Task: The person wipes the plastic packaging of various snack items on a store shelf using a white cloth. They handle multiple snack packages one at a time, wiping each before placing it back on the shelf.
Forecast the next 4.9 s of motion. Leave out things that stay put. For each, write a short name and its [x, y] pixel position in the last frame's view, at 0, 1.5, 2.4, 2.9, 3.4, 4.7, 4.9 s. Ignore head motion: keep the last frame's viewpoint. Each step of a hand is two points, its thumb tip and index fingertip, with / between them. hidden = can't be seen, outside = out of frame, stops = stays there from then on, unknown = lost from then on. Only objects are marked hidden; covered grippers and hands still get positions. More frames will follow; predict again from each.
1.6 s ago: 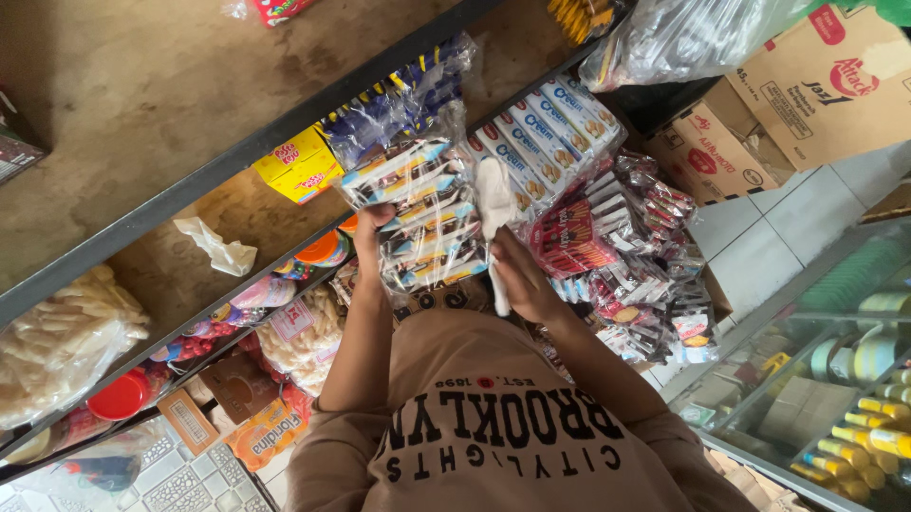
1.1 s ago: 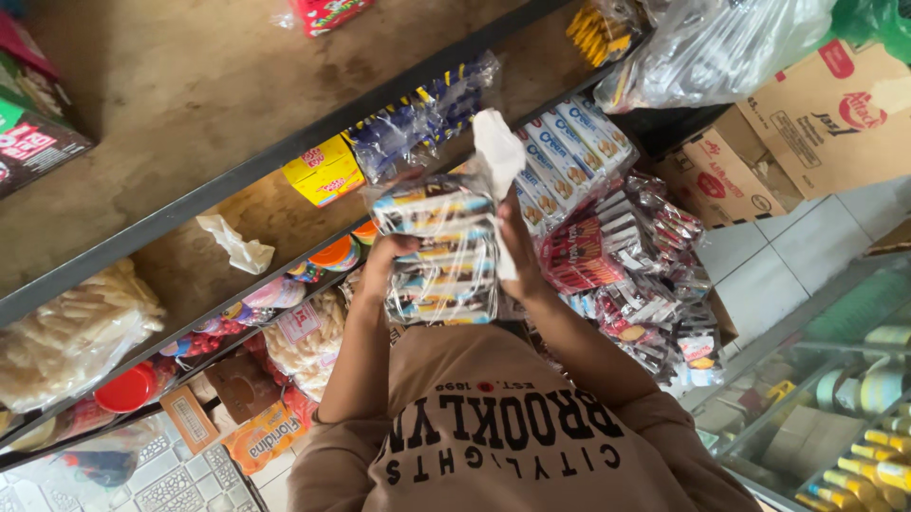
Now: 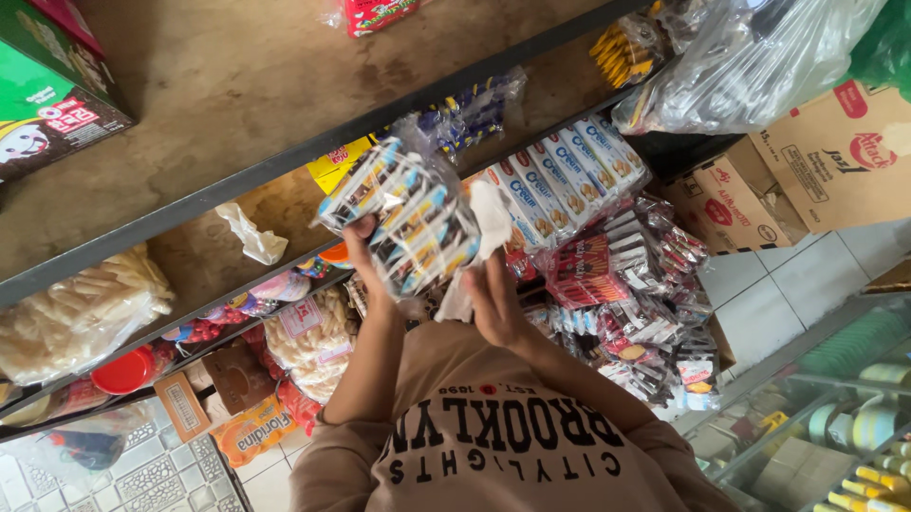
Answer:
white wiping cloth: [487, 225] hidden [504, 161] [422, 222] [322, 117] [285, 57] [285, 57]
clear pack of blue-and-white snack bars: [403, 216] [473, 217] [459, 247] [389, 225] [371, 220] [407, 200] [396, 192]
left hand: [365, 222]/[383, 195] [425, 231]/[436, 206] [437, 214]/[460, 210] [341, 205]/[369, 186] [306, 213]/[335, 188] [351, 199]/[392, 185] [365, 199]/[407, 181]
right hand: [469, 271]/[472, 220] [530, 223]/[482, 223] [500, 212]/[509, 158] [426, 268]/[421, 214] [333, 145]/[335, 117] [352, 111]/[340, 65] [394, 169]/[397, 122]

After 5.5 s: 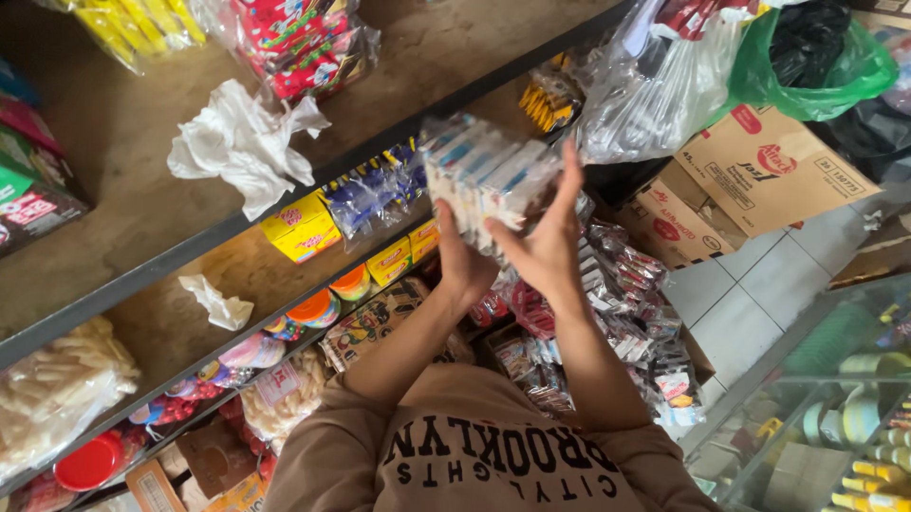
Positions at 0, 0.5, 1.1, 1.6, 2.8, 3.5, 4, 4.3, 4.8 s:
clear pack of blue-and-white snack bars: [488, 178] [547, 41] outside outside outside outside outside hidden hidden
left hand: [437, 200]/[486, 178] [553, 158]/[544, 130] [534, 56]/[504, 17] outside outside outside outside outside [492, 5]/outside
right hand: [486, 219]/[568, 141] [554, 100]/[629, 6] outside [533, 12]/outside outside outside outside outside [528, 29]/[523, 23]

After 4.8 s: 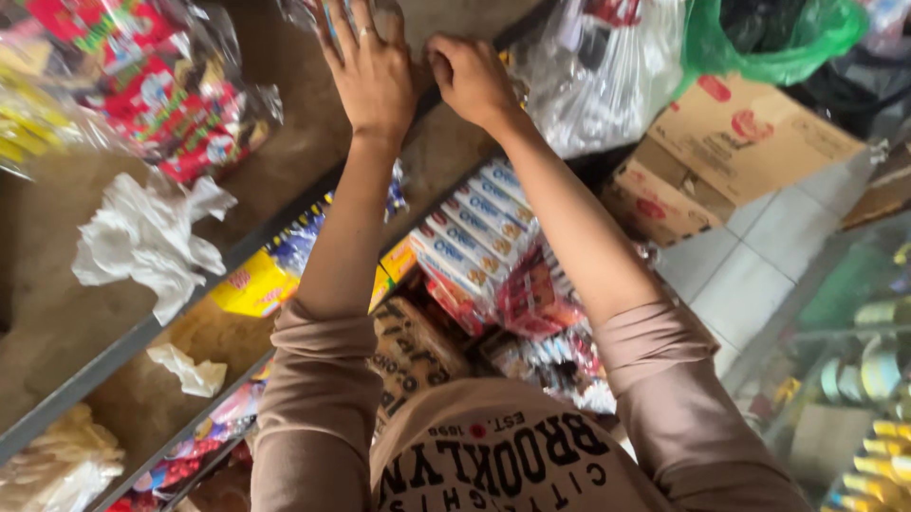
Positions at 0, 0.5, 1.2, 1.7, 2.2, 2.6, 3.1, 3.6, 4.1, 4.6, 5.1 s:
white wiping cloth: [149, 239] [149, 239] [149, 239] [149, 239] [149, 239] [149, 239] [149, 239] [149, 239] [149, 239] [113, 265] [193, 295]
clear pack of dark brown snack sachets: hidden hidden [622, 342] [622, 342] [622, 342] [623, 347] [570, 321] [437, 309] [341, 371] [300, 363] [270, 376]
left hand: [395, 42]/[385, 1] [492, 211]/[494, 174] [532, 354]/[530, 321] [524, 365]/[527, 336] [527, 368]/[528, 341] [534, 371]/[532, 341] [537, 365]/[542, 304] [442, 331]/[413, 286] [336, 360]/[323, 339] [289, 370]/[301, 353] [249, 386]/[253, 359]
right hand: [438, 59]/[431, 54] [496, 216]/[487, 187] [574, 310]/[581, 298] [592, 335]/[622, 352] [598, 341]/[623, 356] [611, 340]/[611, 348] [541, 322]/[551, 334] [418, 316]/[441, 315] [182, 348]/[139, 308] [148, 306]/[70, 260] [221, 322]/[183, 306]

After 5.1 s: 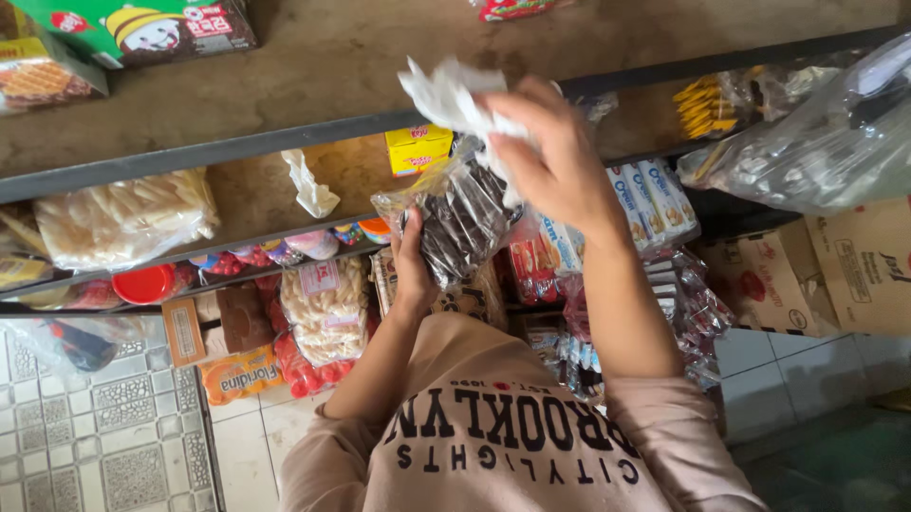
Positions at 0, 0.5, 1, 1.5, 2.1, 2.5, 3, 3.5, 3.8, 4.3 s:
white wiping cloth: [458, 102] [439, 227] [454, 207] [458, 186] [442, 254] [479, 182] [432, 230] [447, 255] [484, 194] [436, 210]
clear pack of dark brown snack sachets: [455, 216] [462, 197] [457, 229] [451, 248] [449, 214] [455, 253] [463, 213] [462, 204] [462, 219] [474, 212]
left hand: [414, 213]/[415, 193] [406, 221]/[412, 207] [424, 226]/[416, 201] [424, 230]/[418, 208] [401, 221]/[405, 200] [426, 232]/[428, 209] [409, 228]/[409, 203] [401, 216]/[433, 198] [414, 212]/[451, 196] [413, 223]/[448, 206]
right hand: [504, 140]/[489, 103] [450, 270]/[429, 241] [490, 235]/[469, 209] [481, 226]/[455, 194] [472, 268]/[447, 250] [505, 212]/[490, 184] [457, 268]/[432, 241] [472, 273]/[451, 250] [510, 227]/[494, 194] [468, 250]/[442, 221]

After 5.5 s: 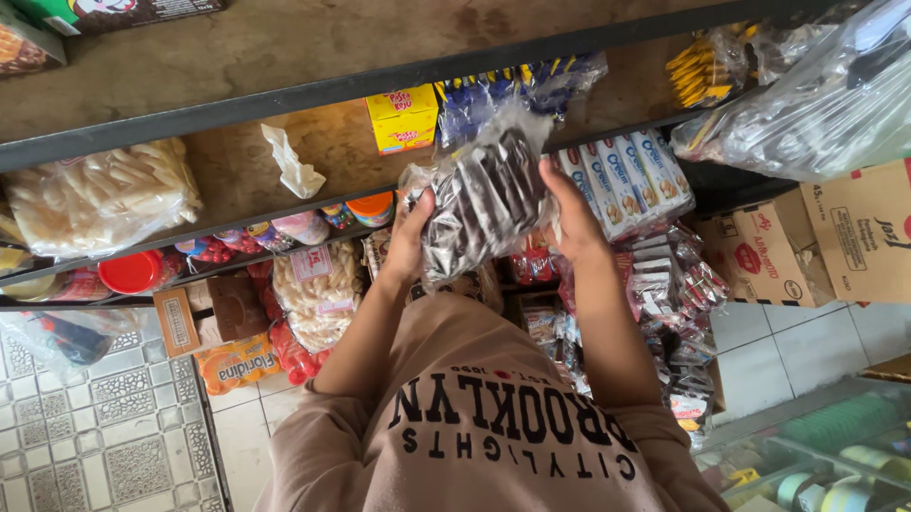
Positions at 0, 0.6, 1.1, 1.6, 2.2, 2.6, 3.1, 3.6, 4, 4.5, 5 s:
white wiping cloth: hidden [540, 146] [441, 243] [463, 165] [416, 261] [424, 279] [458, 207] [421, 197] [401, 266] [419, 211] [379, 2]
clear pack of dark brown snack sachets: [480, 199] [497, 191] [489, 191] [475, 232] [469, 195] [459, 195] [457, 193] [467, 194] [451, 187] [408, 164] [408, 177]
left hand: [428, 194]/[438, 174] [427, 183]/[442, 176] [444, 204]/[435, 169] [461, 214]/[447, 173] [428, 187]/[429, 161] [409, 173]/[457, 167] [422, 186]/[413, 151] [424, 207]/[427, 184] [395, 183]/[420, 155] [349, 155]/[404, 141] [349, 154]/[405, 143]
right hand: [548, 169]/[522, 167] [496, 226]/[521, 189] [463, 276]/[460, 231] [485, 199]/[485, 151] [447, 284]/[434, 246] [455, 290]/[439, 265] [484, 237]/[474, 199] [447, 233]/[451, 182] [437, 277]/[421, 243] [455, 219]/[438, 193] [400, 39]/outside

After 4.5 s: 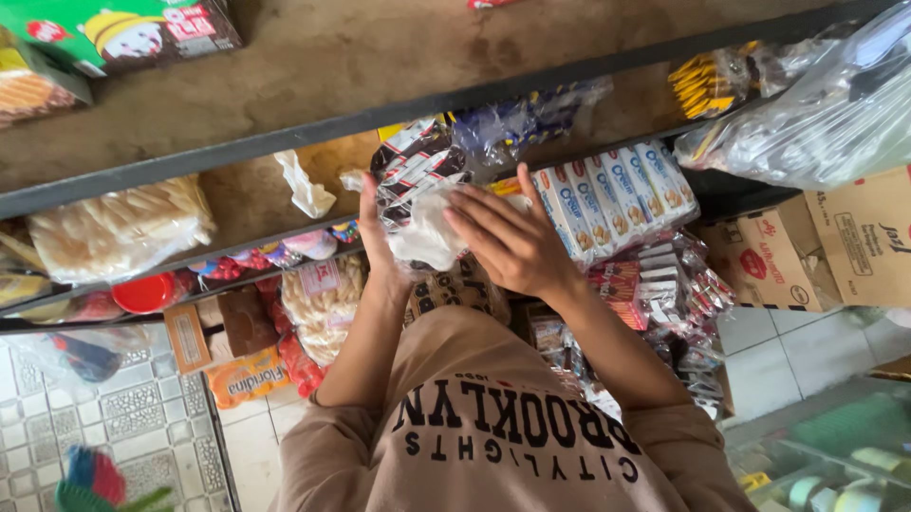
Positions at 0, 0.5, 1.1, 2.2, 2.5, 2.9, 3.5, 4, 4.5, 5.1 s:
white wiping cloth: [431, 228] [391, 28] [413, 39] stops
clear pack of dark brown snack sachets: [420, 182] [420, 194] [402, 221] [645, 157] [793, 91] outside outside outside hidden hidden
left hand: [363, 175]/[415, 160] [362, 173]/[416, 161] [362, 178]/[411, 166] [577, 132]/[622, 143] [684, 103]/[681, 100] [669, 75]/[684, 23] [632, 39]/[604, 34] [633, 38]/[605, 35] [629, 32]/[605, 24] [615, 30]/[590, 25]
right hand: [468, 236]/[450, 211] [413, 65]/[413, 21] [385, 172]/[354, 126] [636, 198]/[682, 134] [779, 153]/[875, 78] [782, 63]/outside outside outside outside outside

